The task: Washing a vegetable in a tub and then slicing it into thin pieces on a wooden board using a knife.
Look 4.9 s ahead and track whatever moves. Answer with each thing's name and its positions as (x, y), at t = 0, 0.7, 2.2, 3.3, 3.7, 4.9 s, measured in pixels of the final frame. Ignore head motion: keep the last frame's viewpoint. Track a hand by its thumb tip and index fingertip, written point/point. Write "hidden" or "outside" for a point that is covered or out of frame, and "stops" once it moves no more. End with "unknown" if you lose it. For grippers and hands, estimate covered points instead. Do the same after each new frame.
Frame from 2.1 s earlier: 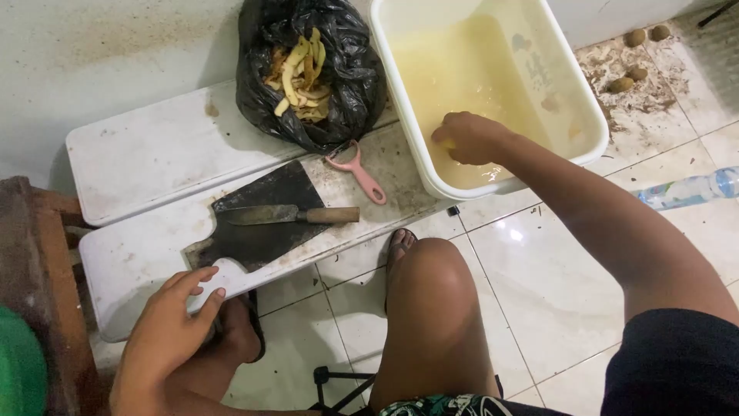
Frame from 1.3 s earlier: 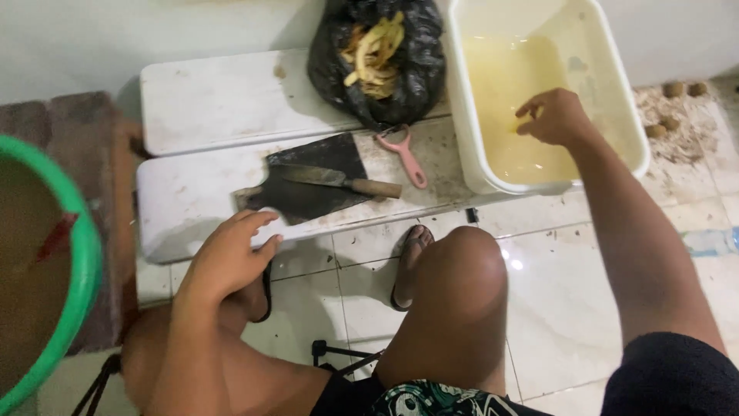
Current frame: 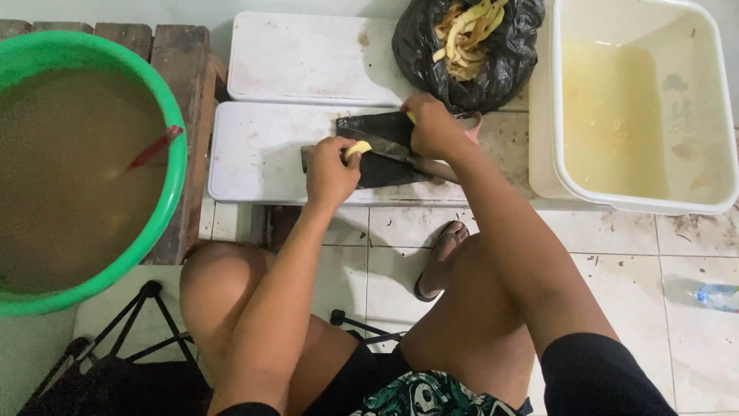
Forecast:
knife with wooden handle: (398, 154) (398, 145) (388, 183) (389, 183) (388, 191) (390, 193)
peeled potato wedge: (359, 148) (364, 157) (377, 162) stops
left hand: (354, 155)/(353, 145) (366, 169)/(359, 175) (372, 161)/(370, 157) stops
right hand: (416, 130)/(405, 115) (429, 183)/(432, 157) (395, 215)/(399, 199) (397, 220)/(400, 206) (396, 230)/(400, 215) (398, 231)/(402, 213)

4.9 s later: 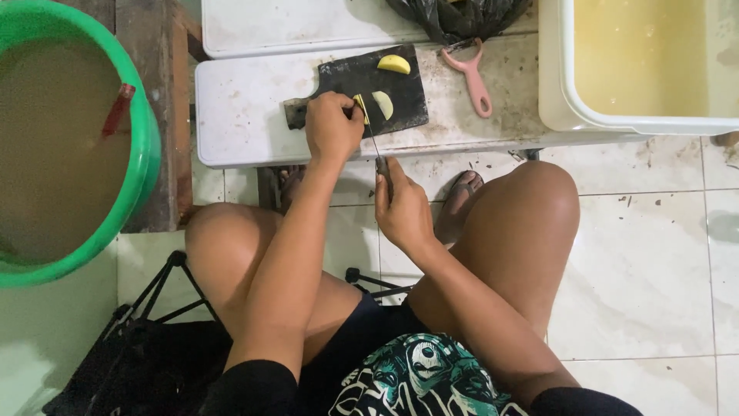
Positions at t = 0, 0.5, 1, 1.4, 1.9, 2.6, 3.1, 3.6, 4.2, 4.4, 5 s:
knife with wooden handle: (374, 141) (373, 139) (369, 131) (379, 148) (372, 135) (374, 137) (371, 136) (387, 162) (392, 134) (394, 134) (394, 143)
left hand: (354, 107)/(351, 104) (355, 110)/(352, 105) (354, 108)/(352, 106) (353, 106)/(355, 109) (351, 108)/(355, 114) (351, 106)/(355, 110) (352, 108)/(354, 109) (352, 110)/(353, 108) (366, 113)/(371, 100) (376, 120)/(378, 108) (377, 108)/(383, 91)
right hand: (380, 179)/(387, 161) (378, 177)/(386, 159) (374, 168)/(382, 154) (391, 188)/(395, 173) (381, 174)/(386, 161) (385, 176)/(391, 161) (379, 175)/(386, 161) (399, 204)/(405, 186) (402, 178)/(406, 152) stops

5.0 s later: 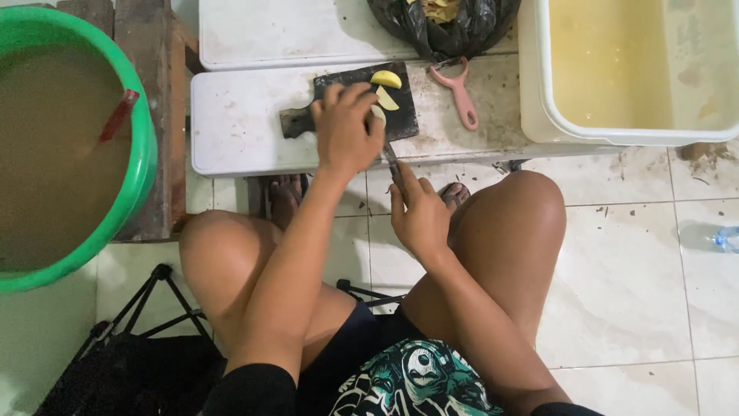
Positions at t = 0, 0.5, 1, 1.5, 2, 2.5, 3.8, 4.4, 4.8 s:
knife with wooden handle: (388, 150) (368, 147) (365, 152) (363, 151) (359, 140) (359, 141) (369, 158) (366, 151) (370, 152)
left hand: (372, 117)/(377, 101) (346, 121)/(350, 118) stops
right hand: (397, 187)/(401, 164) (379, 187)/(378, 162) (373, 189)/(373, 164) (370, 188)/(371, 164) (366, 177)/(368, 155) (366, 180)/(368, 157) (377, 198)/(378, 174) (378, 186)/(376, 162) (381, 189)/(380, 165)

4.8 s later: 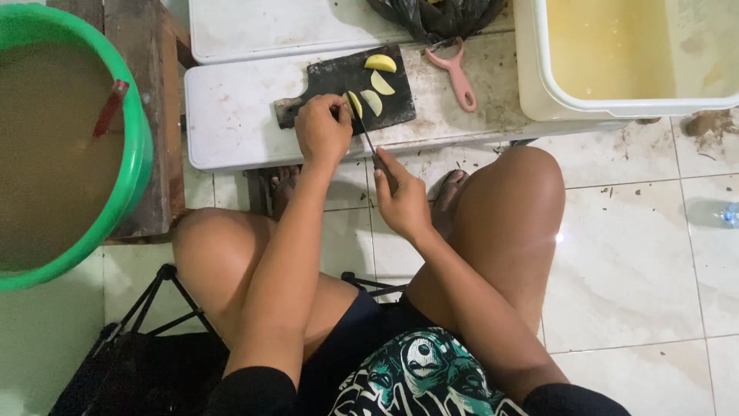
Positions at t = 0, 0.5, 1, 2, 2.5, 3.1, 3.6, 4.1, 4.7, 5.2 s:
knife with wooden handle: (367, 138) (369, 144) (381, 126) (363, 133) (361, 138) (359, 136) (355, 128) (369, 154) (379, 138) (383, 130)
right hand: (380, 174)/(378, 150) (383, 179)/(381, 159) (392, 165)/(390, 140) (379, 173)/(375, 150) (375, 176)/(371, 151) (371, 174)/(370, 150) (367, 165)/(367, 142) (384, 195)/(383, 172) (389, 176)/(389, 152) (397, 168)/(394, 148)

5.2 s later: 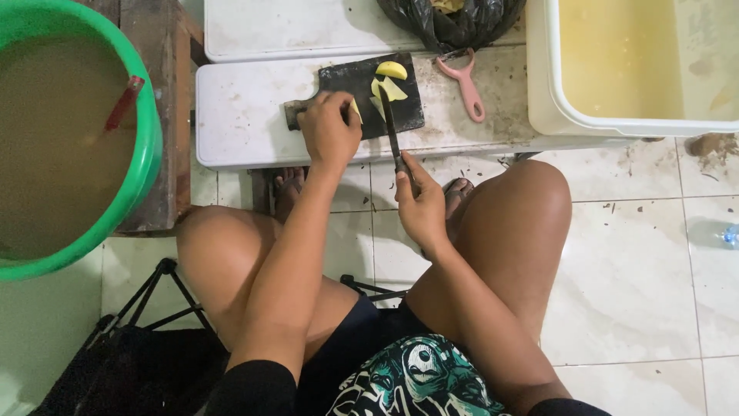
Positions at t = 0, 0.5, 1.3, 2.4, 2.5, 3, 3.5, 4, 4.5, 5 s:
knife with wooden handle: (393, 138) (392, 139) (370, 148) (366, 144) (364, 138) (369, 152) (389, 136) (400, 131) (388, 138) (367, 148)
left hand: (349, 110)/(351, 101) (361, 124)/(382, 105) (350, 115)/(350, 111) (348, 116)/(348, 112) (347, 115)/(348, 112) (347, 113)/(349, 113) (349, 111)/(352, 101) (387, 120)/(386, 100) (343, 103)/(348, 97) (348, 114)/(345, 111)
right hand: (405, 176)/(403, 156) (401, 185)/(403, 155) (378, 184)/(377, 159) (373, 181)/(374, 157) (373, 176)/(375, 151) (380, 192)/(381, 169) (400, 186)/(400, 159) (407, 179)/(406, 152) (397, 176)/(397, 149) (375, 185)/(374, 159)

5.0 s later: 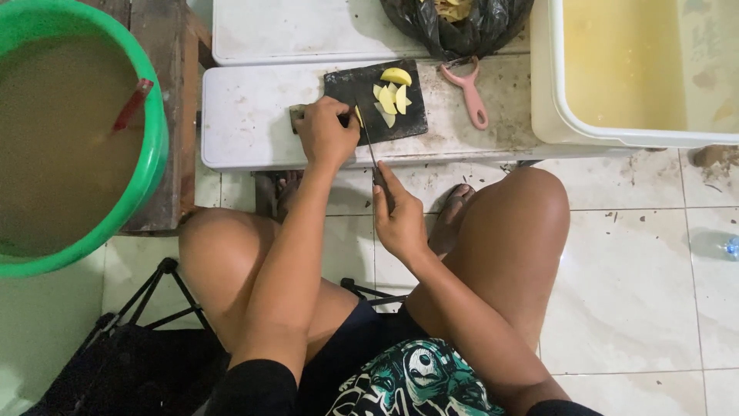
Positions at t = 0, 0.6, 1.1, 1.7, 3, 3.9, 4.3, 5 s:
knife with wooden handle: (371, 150) (369, 151) (367, 147) (372, 151) (374, 145) (396, 134) (400, 135) (395, 145)
left hand: (353, 116)/(350, 113) (352, 118)/(350, 112) (351, 114)/(350, 113) (351, 114)/(352, 112) (350, 113)/(353, 114) (364, 112)/(374, 101) (371, 123)/(390, 108) (357, 114)/(361, 114)
right hand: (379, 188)/(378, 161) (376, 191)/(378, 165) (374, 185)/(376, 161) (383, 196)/(385, 172) (387, 181)/(385, 159) (403, 186)/(404, 160) (409, 185)/(408, 158) (401, 180)/(403, 152)

